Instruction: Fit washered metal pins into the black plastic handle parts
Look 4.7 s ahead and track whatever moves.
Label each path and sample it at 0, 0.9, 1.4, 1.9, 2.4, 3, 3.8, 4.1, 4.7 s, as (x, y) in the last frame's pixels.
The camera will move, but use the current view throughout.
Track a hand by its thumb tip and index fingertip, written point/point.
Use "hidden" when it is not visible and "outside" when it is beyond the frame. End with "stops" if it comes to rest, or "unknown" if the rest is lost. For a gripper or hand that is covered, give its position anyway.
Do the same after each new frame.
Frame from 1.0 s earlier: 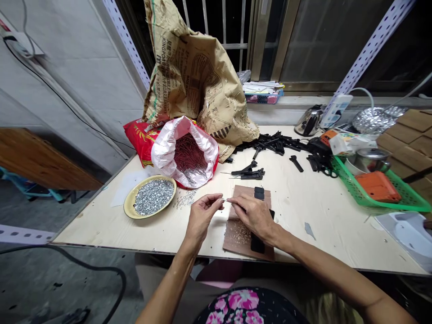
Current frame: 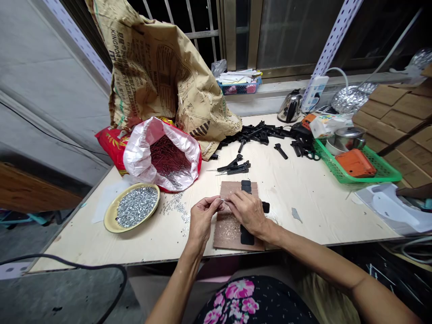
black plastic handle with metal pin: (257, 206) (263, 206) (280, 190) (278, 185) (278, 201) (296, 194) (296, 182) stops
black plastic handle with metal pin: hidden hidden hidden hidden hidden hidden (227, 169) (227, 168) (213, 218)
left hand: (220, 200)/(220, 198) (226, 199)/(227, 199) (233, 202)/(231, 193) (235, 205)/(234, 195) (235, 205)/(233, 195) (232, 207)/(233, 196) (181, 227)/(183, 222) (180, 234)/(184, 228) (179, 221)/(183, 219)
right hand: (227, 202)/(227, 202) (237, 201)/(235, 201) (256, 185)/(255, 185) (258, 192)/(256, 197) (256, 203)/(256, 208) (273, 193)/(270, 194) (215, 169)/(215, 170) (218, 170)/(212, 167) (195, 222)/(191, 221)

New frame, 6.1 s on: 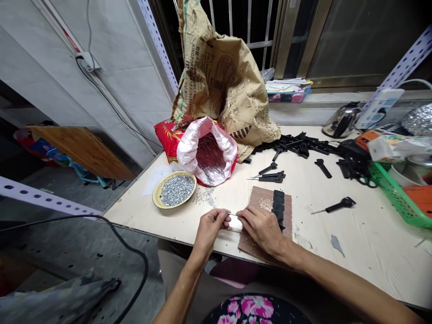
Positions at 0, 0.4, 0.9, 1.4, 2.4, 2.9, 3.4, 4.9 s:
black plastic handle with metal pin: (260, 221) (279, 227) (279, 223) (280, 220) (318, 205) (318, 224) (318, 227) (359, 220)
left hand: (228, 211)/(231, 214) (240, 218)/(240, 223) (243, 213)/(243, 219) (248, 207)/(249, 209) (267, 212)/(264, 198) (268, 214)/(265, 201) (268, 213)/(265, 201) (212, 225)/(213, 220)
right hand: (241, 217)/(238, 218) (252, 223)/(246, 222) (254, 221)/(250, 220) (258, 211)/(256, 211) (292, 203)/(291, 206) (295, 221)/(291, 228) (293, 216)/(292, 223) (261, 171)/(261, 171)

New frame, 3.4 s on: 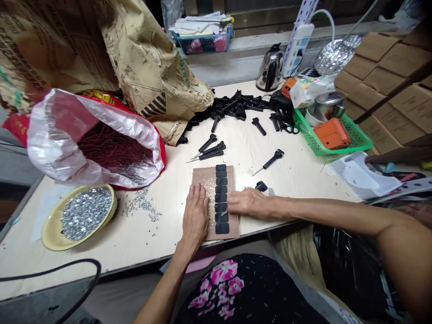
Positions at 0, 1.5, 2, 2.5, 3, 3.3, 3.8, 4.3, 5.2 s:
black plastic handle with metal pin: (257, 190) (284, 172) stops
black plastic handle with metal pin: (208, 143) (209, 147) (201, 181) (206, 200) (209, 199) (216, 198) (246, 182) (256, 185) (245, 189)
left hand: (207, 199)/(204, 185) (143, 242)/(146, 235) (148, 227)/(153, 225) (153, 211)/(158, 207) (168, 206)/(172, 202) (176, 202)/(180, 200) (190, 195)/(193, 188) (206, 199)/(208, 189) (202, 186)/(203, 189)
right hand: (230, 192)/(232, 198) (198, 152)/(198, 151) (179, 187)/(178, 186) (174, 211)/(170, 207) (186, 204)/(186, 204) (192, 201)/(194, 200) (221, 185)/(221, 184) (232, 189)/(234, 191) (223, 189)/(220, 188)

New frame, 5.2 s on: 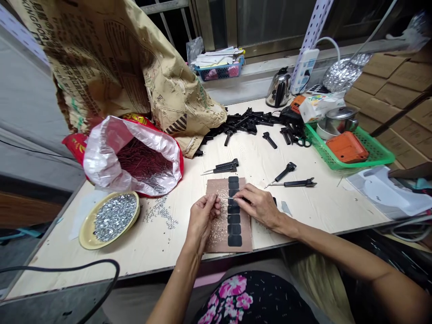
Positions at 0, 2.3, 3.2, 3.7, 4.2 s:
black plastic handle with metal pin: (260, 201) hidden (248, 213) (243, 212) (261, 194)
left hand: (219, 196)/(219, 199) (183, 220)/(193, 222) (211, 211)/(213, 210) (209, 209)/(210, 208) (210, 209)/(208, 199)

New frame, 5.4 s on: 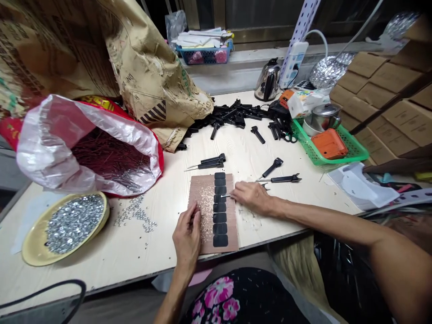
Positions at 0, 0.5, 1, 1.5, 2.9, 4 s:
black plastic handle with metal pin: (251, 193) (249, 187) (252, 209) (255, 197) (255, 188) (270, 172)
left hand: (201, 214)/(199, 203) (201, 214)/(200, 203) (201, 214)/(200, 203) (201, 215)/(200, 203) (200, 216)/(198, 205) (135, 260)/(138, 246)
right hand: (235, 204)/(237, 207) (236, 204)/(238, 208) (236, 215)/(239, 217) (235, 210)/(238, 214) (243, 184)/(242, 187) (201, 171)/(200, 170)

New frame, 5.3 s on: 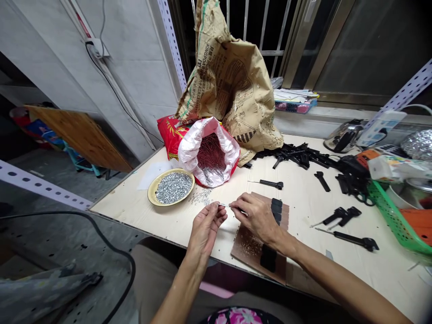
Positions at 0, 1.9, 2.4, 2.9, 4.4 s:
black plastic handle with metal pin: (246, 212) hidden hidden hidden (283, 238)

